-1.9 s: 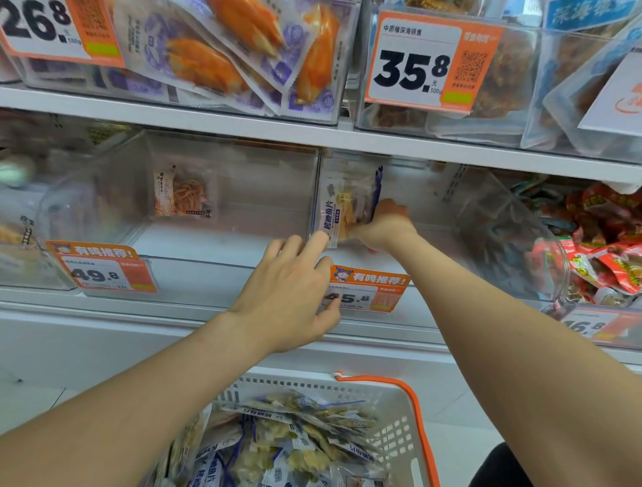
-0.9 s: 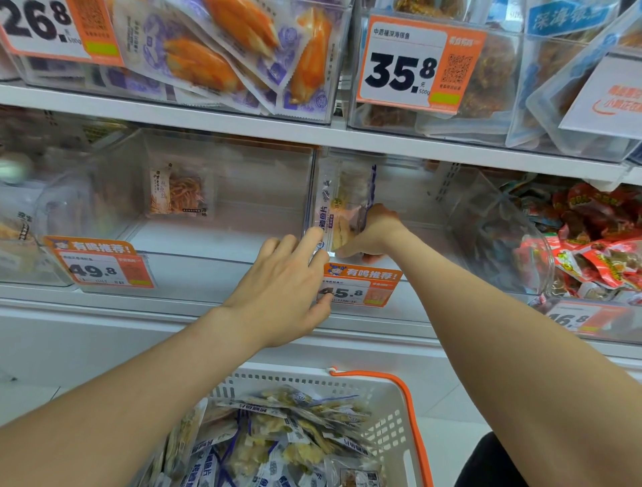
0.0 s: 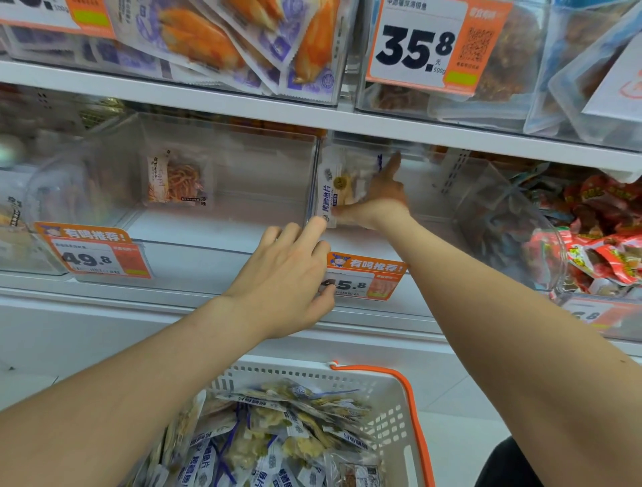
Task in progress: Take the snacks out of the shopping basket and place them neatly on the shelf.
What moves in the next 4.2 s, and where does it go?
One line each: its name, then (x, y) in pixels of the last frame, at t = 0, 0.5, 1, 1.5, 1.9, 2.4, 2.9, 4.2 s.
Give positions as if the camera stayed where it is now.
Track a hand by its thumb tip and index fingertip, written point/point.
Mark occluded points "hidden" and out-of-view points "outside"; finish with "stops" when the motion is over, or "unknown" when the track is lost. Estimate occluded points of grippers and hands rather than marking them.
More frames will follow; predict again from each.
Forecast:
white and purple fish fillet packet: (347, 188) (345, 187) (343, 186) (343, 190) (344, 186) (344, 194) (351, 207) (351, 207)
left hand: (332, 282)/(309, 266) (332, 281)/(309, 267) (332, 282)/(308, 267) (333, 281)/(311, 266) (330, 279)/(324, 226) (353, 302)/(342, 290) (294, 456)/(278, 444) outside/(328, 464)
right hand: (330, 211)/(392, 157) (334, 217)/(344, 153) (335, 213)/(337, 143) (341, 202)/(340, 152) (348, 210)/(348, 145) (352, 175)/(348, 186) (313, 404)/(326, 403) (339, 440)/(333, 427)

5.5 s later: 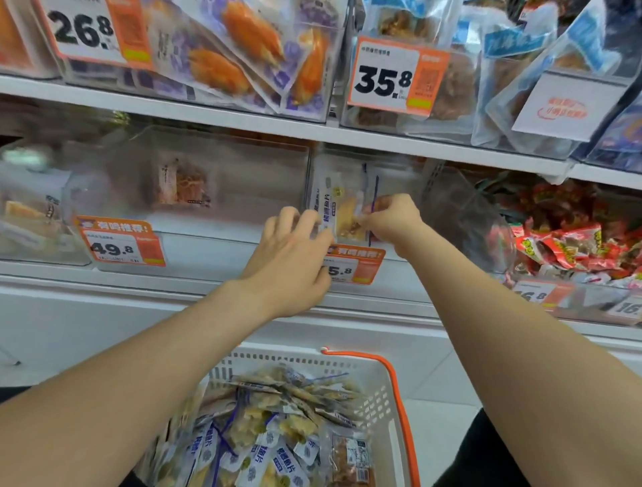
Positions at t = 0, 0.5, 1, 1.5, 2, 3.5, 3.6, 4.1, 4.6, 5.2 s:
white and purple fish fillet packet: (347, 209) (336, 201) (337, 199) (336, 198) (336, 198) (340, 205) stops
white and purple fish fillet packet: hidden hidden hidden hidden hidden hidden hidden hidden (304, 362) (316, 302)
left hand: (323, 268)/(322, 244) (316, 278)/(320, 246) (316, 280)/(321, 246) (310, 275)/(323, 225) (318, 287)/(325, 243) (287, 395)/(274, 392) (282, 412)/(269, 407) (259, 417)/(262, 420) (290, 332)/(298, 334) (271, 263)/(276, 280)
right hand: (359, 216)/(363, 217) (339, 215)/(359, 213) (353, 213)/(375, 208) (352, 206)/(368, 213) (357, 196)/(364, 210) (312, 278)/(330, 283) (314, 327)/(330, 329) (340, 385)/(342, 389) (313, 402)/(336, 358) (339, 280)/(341, 288)

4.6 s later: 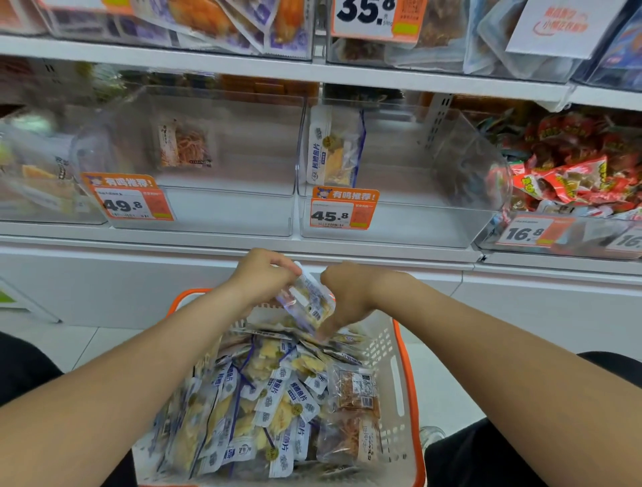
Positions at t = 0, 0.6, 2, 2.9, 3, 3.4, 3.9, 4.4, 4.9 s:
white and purple fish fillet packet: (306, 299) (311, 238) (333, 156) stops
white and purple fish fillet packet: hidden hidden hidden hidden hidden hidden hidden (321, 389) (330, 326)
left hand: (293, 275)/(300, 277) (266, 204)/(273, 221) (312, 221)/(305, 205) (292, 216)/(296, 187) (296, 228)/(300, 214) (304, 358)/(297, 359) (291, 375)/(325, 366) (299, 372)/(306, 377) (324, 285)/(326, 288)
right hand: (316, 333)/(336, 297) (333, 219)/(335, 226) (355, 161)/(362, 171) (358, 137)/(351, 148) (344, 161)/(345, 173) (342, 313)/(348, 314) (343, 315)/(348, 320) (332, 317)/(327, 313) (361, 308)/(367, 297)

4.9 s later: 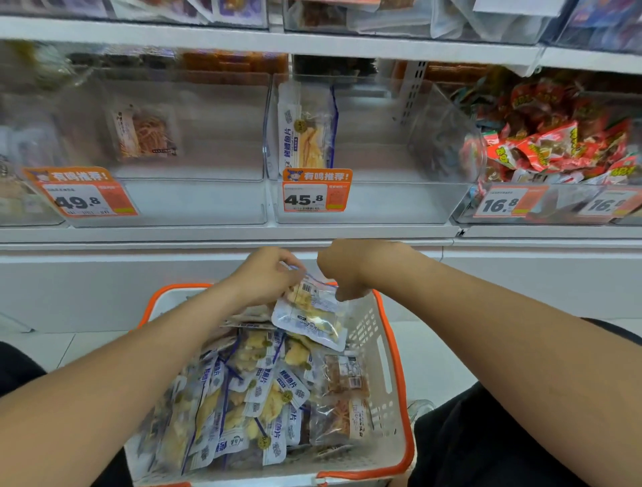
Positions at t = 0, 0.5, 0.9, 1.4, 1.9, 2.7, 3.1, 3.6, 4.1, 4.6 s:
white and purple fish fillet packet: (312, 311) (302, 264) (293, 199) (318, 143) (312, 131) (306, 136) (306, 130) stops
clear packet of orange shredded squid: (342, 373) (342, 373) (342, 373) (342, 373) (342, 373) (342, 373) (342, 373) (342, 373) (344, 365) (311, 316)
left hand: (303, 270)/(306, 273) (258, 220)/(270, 243) (265, 193)/(260, 195) (269, 155)/(276, 167) (281, 201)/(278, 177) (283, 202)/(277, 182) (283, 205)/(291, 182) (305, 371)/(299, 365) (309, 375)/(336, 365) (304, 298)/(300, 299)
right hand: (342, 291)/(347, 279) (300, 275)/(317, 264) (276, 205)/(303, 185) (326, 137)/(324, 159) (331, 130)/(336, 128) (318, 138)/(343, 148) (347, 112)/(346, 125) (343, 277)/(348, 286) (356, 297)/(351, 303) (343, 300)/(326, 285)

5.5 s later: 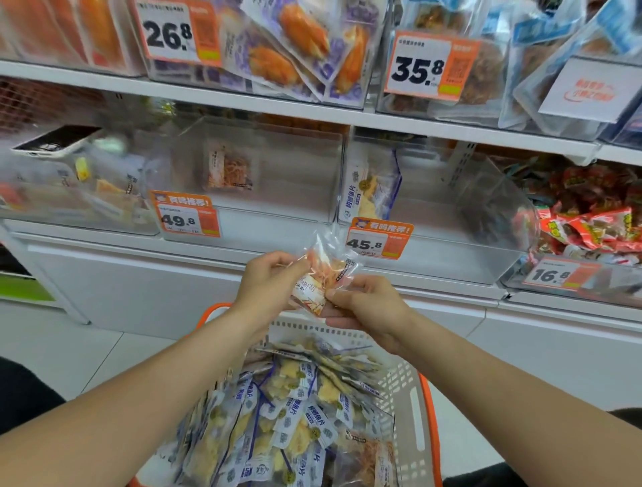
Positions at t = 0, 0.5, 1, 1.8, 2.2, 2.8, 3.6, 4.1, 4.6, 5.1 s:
clear packet of orange shredded squid: (323, 273) (277, 237) (250, 164) (226, 173) (219, 168) (226, 172) stops
clear packet of orange shredded squid: (365, 460) (365, 460) (365, 460) (365, 460) (365, 460) (365, 460) (353, 465) (326, 407) (297, 284) (250, 219)
left hand: (308, 258)/(307, 269) (265, 190)/(259, 191) (217, 176)/(206, 197) (242, 222)/(209, 214) (241, 220)/(217, 208) (273, 236)/(276, 227) (333, 393)/(318, 384) (294, 370)/(299, 363) (274, 250)/(266, 272) (236, 184)/(234, 198)
right hand: (328, 295)/(331, 294) (289, 225)/(305, 209) (265, 164)/(273, 157) (237, 172)/(256, 159) (226, 178)/(238, 168) (306, 237)/(292, 233) (358, 472)/(360, 429) (328, 402)/(347, 396) (298, 293)/(304, 289) (241, 234)/(252, 224)

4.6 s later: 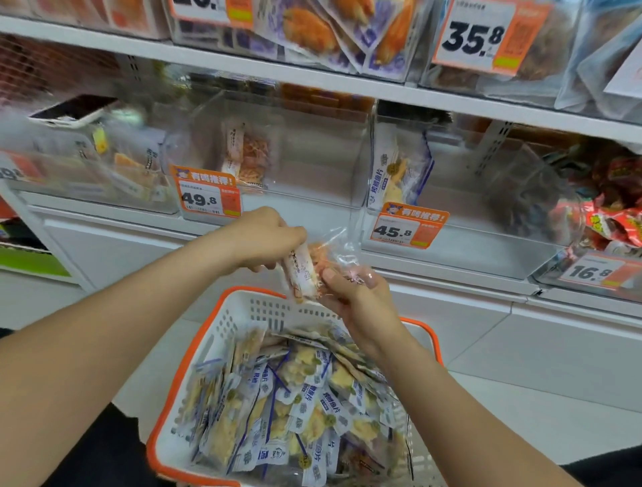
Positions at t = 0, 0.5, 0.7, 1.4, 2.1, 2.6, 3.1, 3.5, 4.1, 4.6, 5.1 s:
clear packet of orange shredded squid: (323, 269) (249, 180) (222, 153) (213, 138) (212, 129) (208, 122) (211, 131) (207, 130) (211, 127) (205, 126) (210, 124)
left hand: (300, 233)/(290, 255) (264, 161)/(260, 175) (242, 134)/(234, 163) (223, 157)/(217, 176) (223, 156)/(219, 172) (220, 156)/(213, 173) (226, 156)/(222, 171) (232, 153)/(222, 174) (246, 157)/(218, 184) (246, 157)/(219, 182) (240, 153)/(215, 178)
right hand: (323, 279)/(329, 275) (269, 214)/(278, 204) (267, 168)/(264, 167) (242, 166)/(241, 158) (241, 169)/(248, 159) (239, 153)/(255, 116) (238, 160)/(249, 120) (233, 167)/(242, 108) (237, 166)/(261, 119) (232, 161)/(250, 122) (237, 161)/(254, 115)

